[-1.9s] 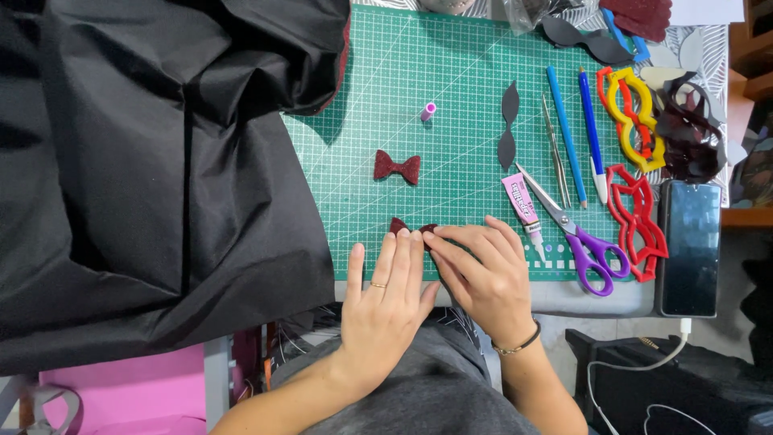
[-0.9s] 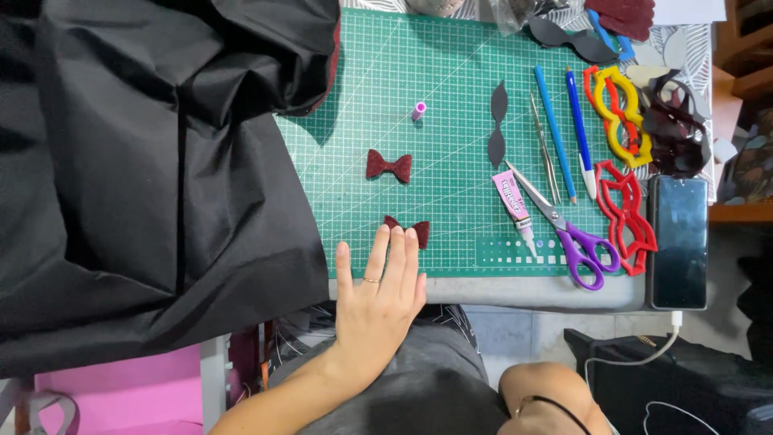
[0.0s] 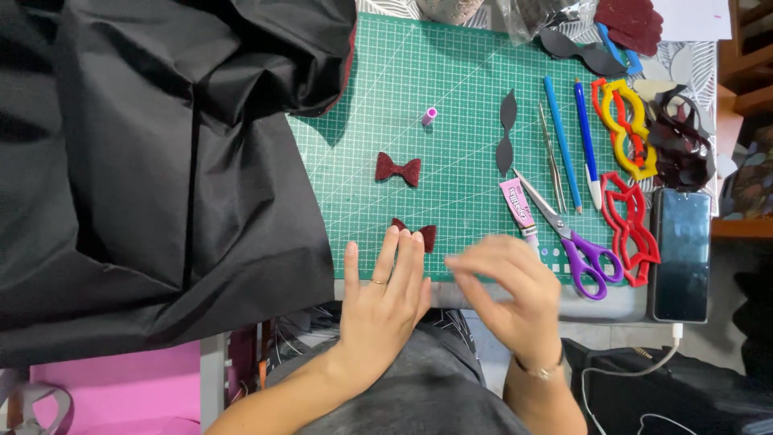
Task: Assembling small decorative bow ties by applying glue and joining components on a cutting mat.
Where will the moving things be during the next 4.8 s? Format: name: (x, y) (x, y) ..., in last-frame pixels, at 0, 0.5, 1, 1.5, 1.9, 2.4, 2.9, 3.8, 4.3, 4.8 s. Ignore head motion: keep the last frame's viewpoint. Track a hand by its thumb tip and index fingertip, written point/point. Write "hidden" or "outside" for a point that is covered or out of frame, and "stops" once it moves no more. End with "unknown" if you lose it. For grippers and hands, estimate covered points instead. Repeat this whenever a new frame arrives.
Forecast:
small burgundy felt bow: (417, 237) (417, 237) (417, 237) (417, 237) (413, 235) (449, 205) stops
pink glue tube: (521, 210) (521, 210) (521, 210) (521, 210) (521, 210) (521, 210) (518, 203) (474, 223) (458, 226) (462, 227)
left hand: (424, 273)/(418, 236) (422, 270)/(417, 235) (420, 272)/(417, 236) (371, 276)/(376, 260) (366, 276)/(369, 262) (367, 277)/(370, 265) (433, 299)/(416, 254) (465, 307)/(428, 237) stops
right hand: (458, 269)/(451, 266) (438, 246)/(425, 237) (438, 246)/(426, 236) (441, 249)/(435, 238) (432, 249)/(436, 227) (468, 222)/(477, 212) (528, 212)/(530, 204) (470, 225)/(468, 218) (454, 227)/(459, 225) (457, 230)/(465, 229)

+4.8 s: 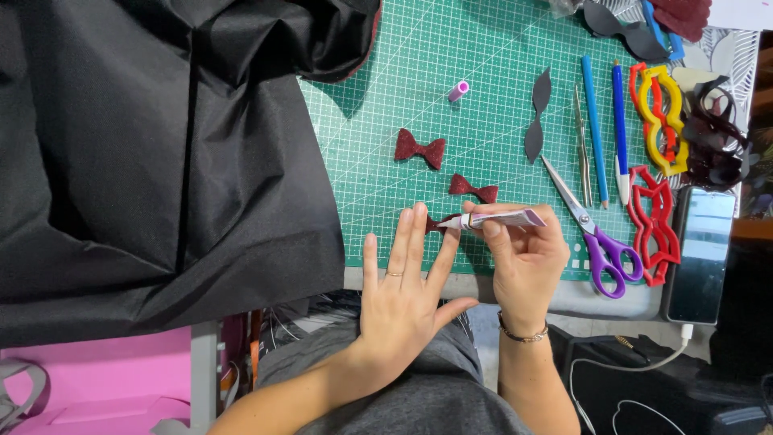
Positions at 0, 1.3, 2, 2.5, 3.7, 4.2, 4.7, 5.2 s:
small burgundy felt bow: (473, 190) (471, 201) (443, 221) (440, 222) hidden (444, 222) (444, 222) hidden
pink glue tube: (498, 219) (556, 196) stops
left hand: (481, 298)/(455, 225) (440, 220)/(444, 198) (428, 226)/(434, 223) (424, 225)/(429, 220) (435, 232)/(440, 219) (458, 286)/(439, 219) (431, 289)/(435, 222) (434, 289)/(437, 222)
right hand: (491, 222)/(498, 220) (488, 216)/(492, 199) (460, 234)/(458, 225) (458, 231)/(452, 225) (462, 231)/(450, 226) (441, 260)/(448, 222) (425, 280)/(450, 227) (425, 280)/(448, 227)

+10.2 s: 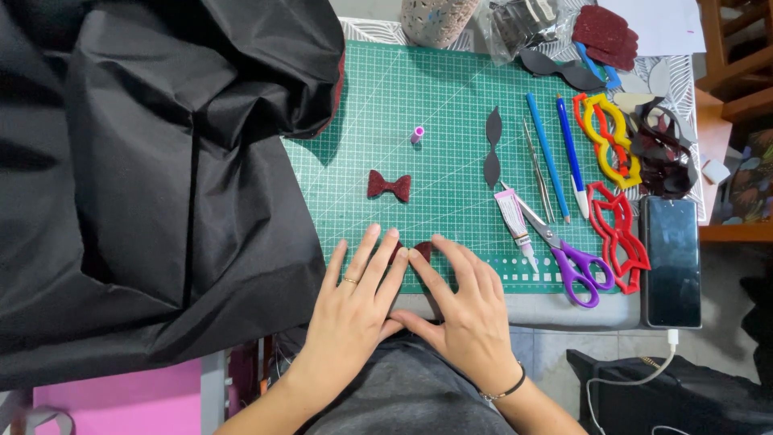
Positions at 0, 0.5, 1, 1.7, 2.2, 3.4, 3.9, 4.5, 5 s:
left hand: (403, 317)/(405, 250) (404, 318)/(408, 249) (400, 316)/(406, 249) (401, 313)/(406, 250) (404, 312)/(405, 250) (409, 312)/(405, 247) (406, 313)/(405, 249) (414, 316)/(407, 248) (417, 308)/(391, 249)
right hand: (393, 313)/(411, 253) (391, 312)/(410, 253) (390, 311)/(409, 254) (390, 312)/(409, 256) (391, 312)/(410, 256) (392, 312)/(409, 254) (391, 314)/(410, 255) (395, 309)/(410, 254) (411, 286)/(429, 250)

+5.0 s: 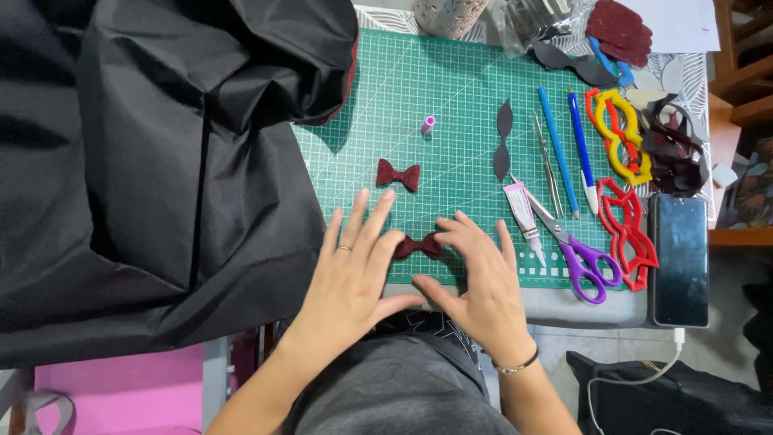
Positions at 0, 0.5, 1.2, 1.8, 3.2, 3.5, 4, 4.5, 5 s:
small burgundy felt bow: (418, 245) (418, 245) (502, 226) (491, 222) (422, 251) (418, 252) (416, 253) (415, 253) (425, 255)
left hand: (423, 299)/(398, 239) (411, 278)/(391, 220) (413, 269)/(396, 210) (414, 267)/(401, 215) (411, 263)/(404, 239) (407, 253)/(410, 243) (404, 253)/(408, 249) (405, 253)/(405, 251) (422, 241)/(411, 245)
right hand: (417, 276)/(436, 241) (432, 262)/(440, 229) (525, 243)/(506, 230) (511, 240)/(482, 230) (439, 261)/(445, 251) (435, 258)/(438, 253) (433, 262)/(431, 255) stops

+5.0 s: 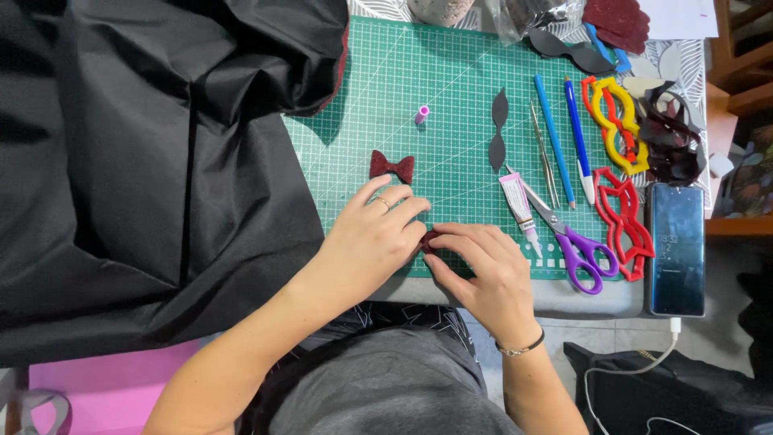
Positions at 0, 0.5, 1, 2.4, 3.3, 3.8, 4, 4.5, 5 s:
small burgundy felt bow: (424, 240) (431, 212) (414, 65) stops
larger burgundy felt bow: (425, 243) (433, 214) (415, 70) stops
pink glue tube: (519, 205) (519, 205) (519, 205) (574, 228) (522, 267) (515, 266) (515, 267) (515, 269) (530, 270)
black double-leaf bow strip: (498, 132) (498, 132) (498, 132) (468, 201) (459, 208) stops
left hand: (421, 229)/(409, 232) (422, 205)/(415, 205) (406, 63)/(399, 58) (453, 234)/(472, 217) (434, 272)/(462, 239) stops
right hand: (429, 252)/(430, 242) (461, 264)/(476, 250) (499, 263)/(506, 256) (582, 240)/(574, 208) (513, 269)/(527, 270) (500, 266)/(516, 269) (500, 267)/(516, 270) (499, 267)/(515, 268) (515, 268)/(531, 270)

